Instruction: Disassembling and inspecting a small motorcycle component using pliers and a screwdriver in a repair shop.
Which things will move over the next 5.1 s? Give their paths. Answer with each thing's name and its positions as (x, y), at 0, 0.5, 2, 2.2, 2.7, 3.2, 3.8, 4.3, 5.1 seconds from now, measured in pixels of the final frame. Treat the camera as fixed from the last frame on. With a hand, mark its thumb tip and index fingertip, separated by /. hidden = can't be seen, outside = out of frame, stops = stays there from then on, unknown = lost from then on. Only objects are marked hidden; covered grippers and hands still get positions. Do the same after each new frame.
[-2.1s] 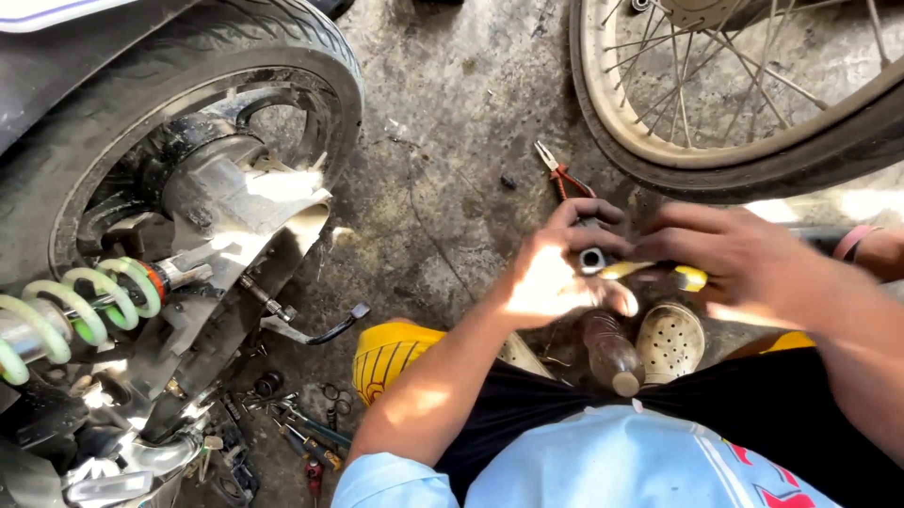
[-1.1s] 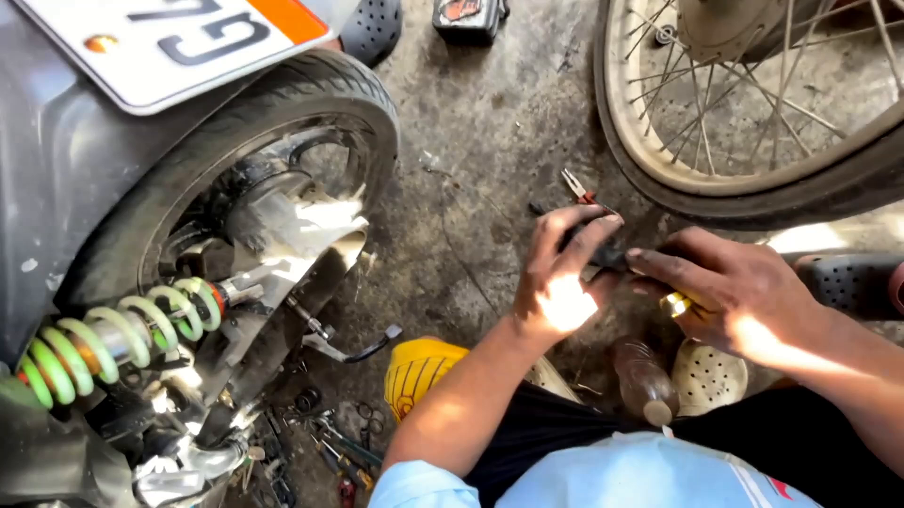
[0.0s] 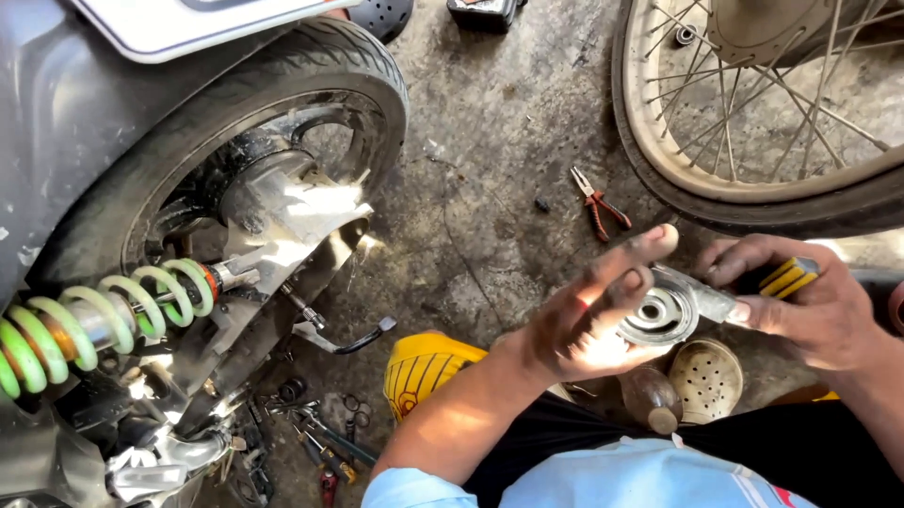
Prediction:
round metal speedometer gear housing: (661, 310) (655, 287) (658, 269) (652, 272) (646, 291) (645, 323) (618, 302) (645, 316) (651, 325)
yellow and black screwdriver: (784, 279) (842, 353) (872, 203) (870, 203) (896, 295) (772, 351) (804, 307) (802, 359) (777, 351)
left hand: (678, 344)/(642, 288) (684, 322)/(682, 262) (697, 308)/(653, 210) (695, 312)/(644, 216) (663, 337)/(667, 235) (659, 358)/(668, 311) (637, 310)/(639, 289) (628, 294)/(654, 292) (633, 297)/(656, 298)
right hand: (734, 314)/(717, 283) (901, 375)/outside (884, 201)/(879, 165) (878, 202)/outside outside/(895, 257) (788, 396)/(782, 370) (778, 334)/(801, 306) (814, 374)/(818, 369) (789, 390)/(785, 383)

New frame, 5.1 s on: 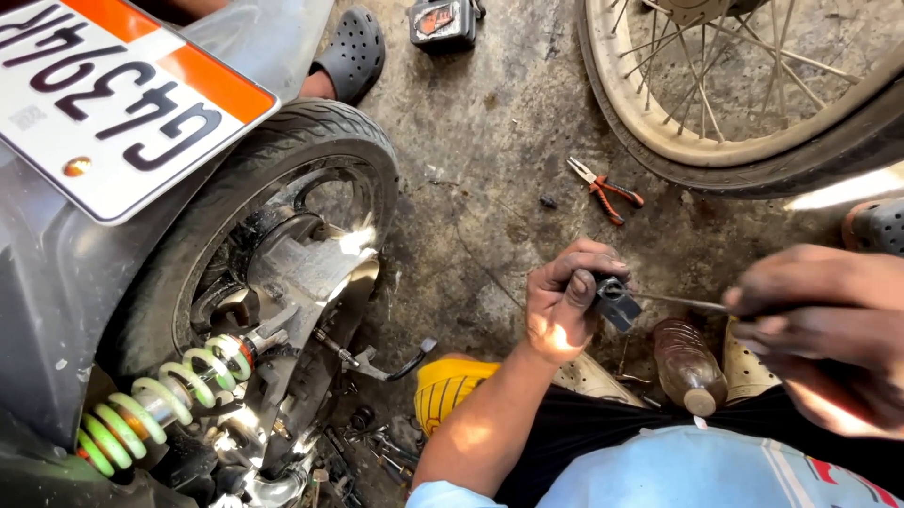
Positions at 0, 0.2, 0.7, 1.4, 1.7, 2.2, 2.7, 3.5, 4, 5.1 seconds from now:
round metal speedometer gear housing: (613, 302) (608, 295) (429, 226) (460, 231) (535, 255) (613, 297) (635, 304) (629, 302) (636, 317) (631, 298)
yellow and black screwdriver: (720, 308) (767, 317) (619, 284) (642, 236) stops
small dark cylindrical sleeve: (548, 202) (548, 202) (548, 202) (537, 178) (598, 257) (659, 282) (693, 268) (694, 276) (723, 290) (688, 288)
left hand: (587, 279)/(617, 274) (580, 271)/(611, 269) (461, 244)/(421, 194) (475, 256)/(464, 204) (546, 283)/(545, 224) (582, 295)/(652, 257) (674, 340)/(655, 266) (616, 313)/(657, 268) (649, 348)/(655, 296) (625, 284)/(648, 262)
right hand: (753, 344)/(746, 337) (812, 339)/(784, 294) (625, 279)/(626, 269) (551, 188)/(549, 171) (654, 289)/(635, 239) (703, 291)/(665, 249) (716, 276)/(714, 252) (714, 293)/(682, 262) (771, 304)/(733, 276) (718, 302)/(696, 265)

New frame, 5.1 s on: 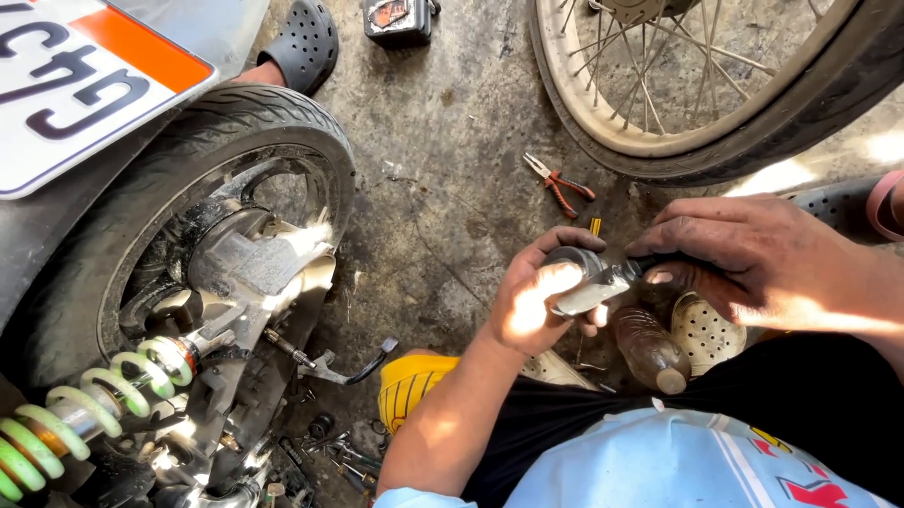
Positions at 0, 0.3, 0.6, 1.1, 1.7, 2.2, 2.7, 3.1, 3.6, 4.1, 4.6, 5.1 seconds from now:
round metal speedometer gear housing: (582, 282) (583, 282) (581, 287) (590, 300) (373, 249) (389, 253) (439, 206) (529, 204) (576, 225) (526, 218) (461, 208) (491, 182)
red-handled pliers: (555, 182) (555, 182) (555, 182) (555, 182) (554, 167) (542, 165) (520, 161) (520, 161) (520, 161) (520, 161) (571, 133) (507, 133)
small dark cylindrical sleeve: (633, 268) (632, 269) (631, 278) (637, 299) hidden hidden (424, 159) (543, 165) (604, 187) (541, 181) (438, 158) (449, 143)
left hand: (576, 269)/(597, 247) (578, 268)/(598, 247) (580, 271)/(599, 255) (592, 279)/(602, 268) (369, 263)/(361, 226) (374, 263)/(370, 212) (444, 203)/(420, 151) (555, 218)/(534, 158) (607, 239)/(588, 171) (557, 223)/(537, 184) (421, 176)/(450, 177) (448, 149)/(487, 151)
right hand: (660, 281)/(639, 247) (659, 278)/(642, 246) (655, 286)/(639, 259) (663, 301)/(645, 292) (555, 171)/(560, 159) (487, 102)/(488, 102) (490, 127)/(488, 106) (579, 186)/(595, 158) (624, 196)/(674, 172) (556, 201)/(561, 172) (573, 169)/(588, 143) (548, 147)/(511, 108)

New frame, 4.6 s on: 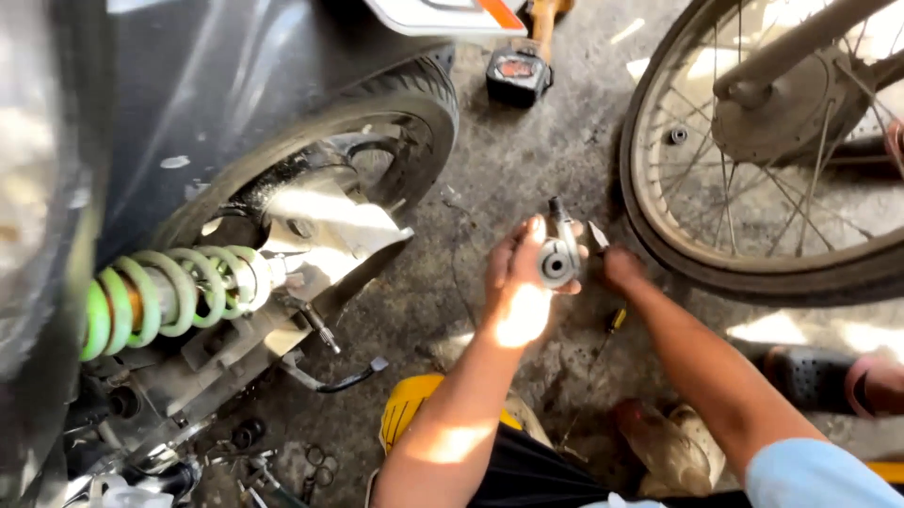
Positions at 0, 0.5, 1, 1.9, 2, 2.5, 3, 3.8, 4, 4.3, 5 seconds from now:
round metal speedometer gear housing: (558, 260) (594, 248) (591, 241) (590, 241) (593, 247) (596, 229) (585, 222) outside outside hidden hidden
red-handled pliers: (600, 240) (622, 214) (681, 209) (693, 191) (620, 218) (721, 180) (646, 172) hidden hidden hidden (711, 351)
small dark cylindrical sleeve: (557, 210) (575, 202) (594, 194) (594, 197) (594, 195) (593, 186) (592, 178) hidden hidden hidden hidden
left hand: (537, 219)/(556, 230) (574, 207)/(597, 222) (564, 196)/(594, 221) (554, 192)/(588, 223) (560, 198)/(598, 227) (568, 191)/(596, 223) (561, 182)/(587, 203) outside outside (673, 401)/(629, 285) (612, 445)/(579, 380)
right hand: (592, 270)/(611, 254) (650, 239)/(634, 196) (680, 267)/(676, 198) (701, 234)/(707, 171) (654, 257)/(657, 223) (703, 230)/(723, 191) (660, 225)/(673, 198) (639, 370)/(639, 331) (654, 366)/(655, 329) (543, 368)/(546, 330) (694, 463)/(671, 396)

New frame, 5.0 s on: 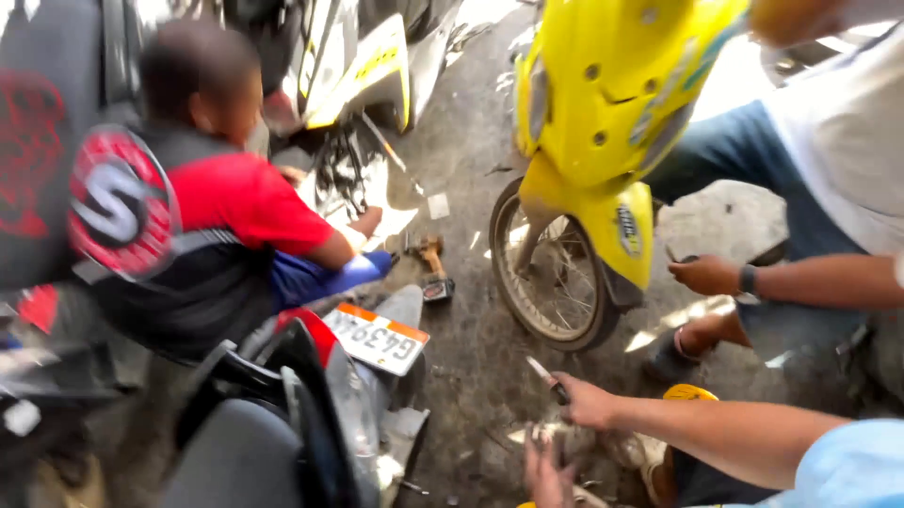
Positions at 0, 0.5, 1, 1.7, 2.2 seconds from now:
red-handled pliers: (551, 382) outside outside outside outside
right hand: (562, 424)/(551, 406) (621, 462)/(592, 388) (631, 340)/(624, 338) outside outside

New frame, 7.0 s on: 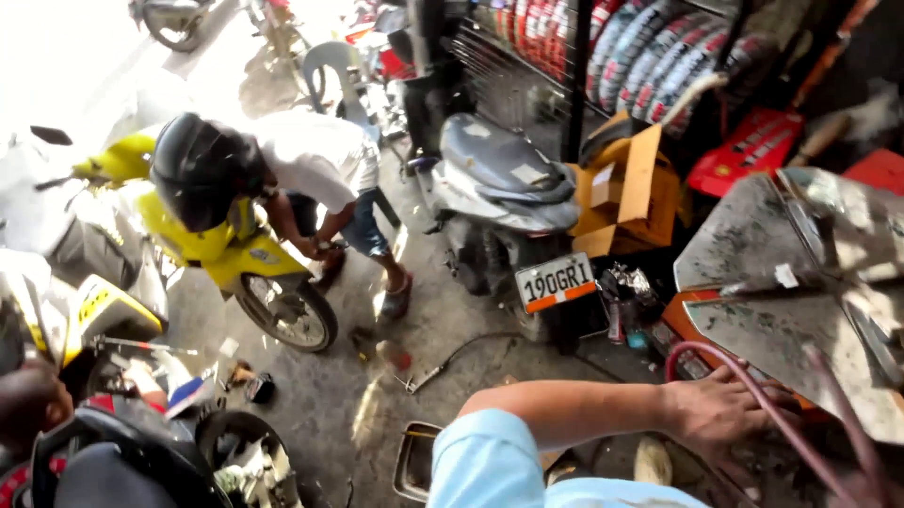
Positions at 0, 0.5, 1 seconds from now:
left hand: (751, 493)/(803, 428) outside outside/(828, 498)

